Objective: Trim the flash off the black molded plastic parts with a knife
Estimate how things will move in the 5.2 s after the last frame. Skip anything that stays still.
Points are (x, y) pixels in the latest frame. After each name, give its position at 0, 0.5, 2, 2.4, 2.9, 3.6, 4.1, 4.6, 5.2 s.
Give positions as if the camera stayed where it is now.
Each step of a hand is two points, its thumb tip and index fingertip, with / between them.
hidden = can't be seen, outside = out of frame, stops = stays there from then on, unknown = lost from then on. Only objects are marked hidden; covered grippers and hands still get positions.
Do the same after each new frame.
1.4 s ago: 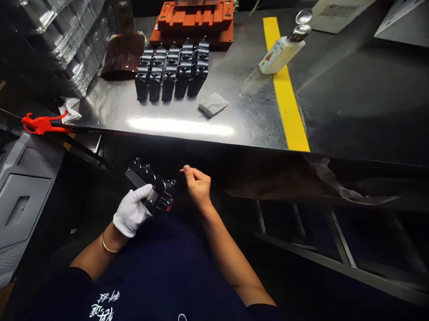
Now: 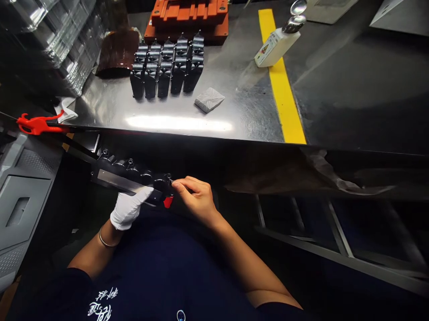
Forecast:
black molded plastic part with silver strip: (132, 179) hidden (146, 178) (146, 178) (156, 181) (163, 197) (167, 216) (167, 200) (167, 200)
slim trimming knife: (174, 182) (197, 192) (209, 181) (209, 181) (200, 185) (195, 182) (183, 188) (178, 187) (186, 196)
right hand: (174, 181)/(173, 186) (178, 184)/(174, 189) (175, 191)/(184, 194) (176, 194)/(185, 197) (178, 205)/(173, 187) (180, 180)/(175, 181) (174, 187)/(171, 189) (178, 185)/(180, 198) (186, 193)/(188, 206)

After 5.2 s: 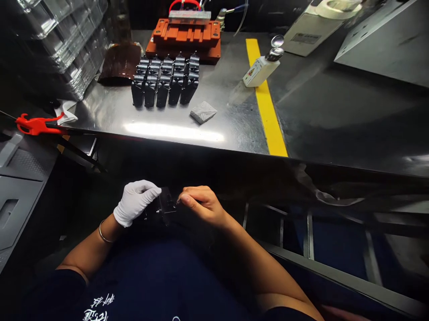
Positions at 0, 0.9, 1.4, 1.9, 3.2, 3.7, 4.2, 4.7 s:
black molded plastic part with silver strip: (162, 205) hidden hidden (161, 189) (158, 198) (156, 200) (159, 194) (167, 200)
slim trimming knife: (180, 202) hidden hidden (178, 182) (193, 188) (191, 191) (184, 194) (180, 202)
left hand: (161, 190)/(158, 195) (121, 184)/(126, 216) (24, 318)/(20, 309) (151, 173)/(153, 177) (157, 170)/(156, 185) (158, 172)/(155, 188) (156, 172)/(150, 188) (162, 178)/(157, 188)

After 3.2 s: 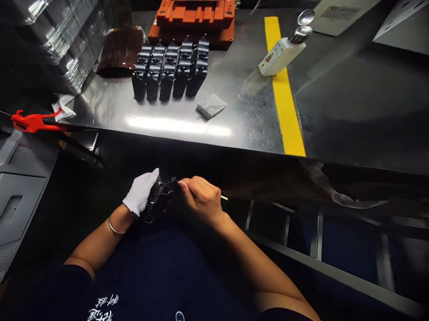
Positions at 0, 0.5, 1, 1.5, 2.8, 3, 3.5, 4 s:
black molded plastic part with silver strip: (160, 198) (158, 200) (161, 195) (169, 202) (140, 78) stops
slim trimming knife: (198, 189) (195, 192) (187, 195) (183, 204) (264, 77) (270, 110) (258, 123) (242, 135)
left hand: (159, 169)/(158, 185) (160, 171)/(157, 188) (157, 172)/(152, 188) (164, 179)/(159, 189) (169, 111)/(165, 104) (168, 113)/(163, 105) (171, 129)/(185, 116) unknown
right hand: (181, 183)/(179, 187) (180, 187)/(178, 192) (179, 196)/(177, 203) (181, 222)/(186, 219) (241, 74)/(245, 80) (253, 100)/(251, 101) (243, 113)/(234, 114) (210, 124)/(219, 110)

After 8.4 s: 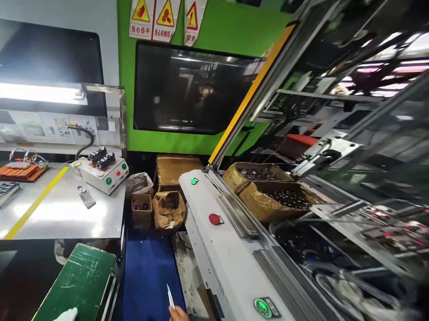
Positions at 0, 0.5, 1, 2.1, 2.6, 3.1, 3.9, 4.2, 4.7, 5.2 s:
black molded plastic part with silver strip: (98, 155) (98, 155) (98, 155) (63, 245) (80, 296) (73, 304) (71, 314) (73, 310) (72, 308) (72, 307)
slim trimming knife: hidden (152, 252) (130, 231) (106, 223) stops
folded gray wiping cloth: hidden hidden hidden (93, 207) (91, 208) (87, 211) (101, 313) (103, 311) (93, 317) (91, 236)

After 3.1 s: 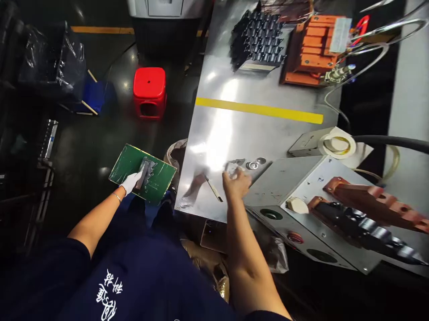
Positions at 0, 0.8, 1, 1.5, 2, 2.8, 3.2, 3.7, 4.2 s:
folded gray wiping cloth: (232, 169) (140, 189) (141, 190) (140, 182) (197, 171) (206, 159) stops
small round off-white pad: (298, 206) (298, 206) (298, 206) (298, 206) (298, 206) (299, 209) (260, 190) hidden hidden
right hand: (223, 172)/(234, 169) (137, 197)/(136, 189) (136, 196)/(136, 187) (136, 191)/(136, 183) (194, 175)/(203, 170) (308, 210)/(309, 215) (251, 186)/(260, 190) (143, 176)/(147, 178) (142, 176)/(146, 178)

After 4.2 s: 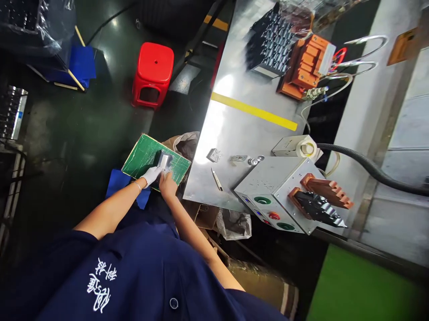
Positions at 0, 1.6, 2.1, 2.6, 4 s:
black molded plastic part with silver strip: (165, 164) (162, 166) (167, 168) (200, 180) (205, 213)
slim trimming knife: (217, 179) (217, 179) (216, 174) (213, 181) (220, 191)
left hand: (163, 167)/(163, 168) (164, 166)/(163, 169) (169, 165)/(167, 168) (206, 183)/(196, 177) (209, 208)/(211, 182)
right hand: (163, 170)/(167, 172) (168, 194)/(170, 194) (232, 175)/(234, 172) (238, 179)/(232, 179) (254, 202)/(237, 197)

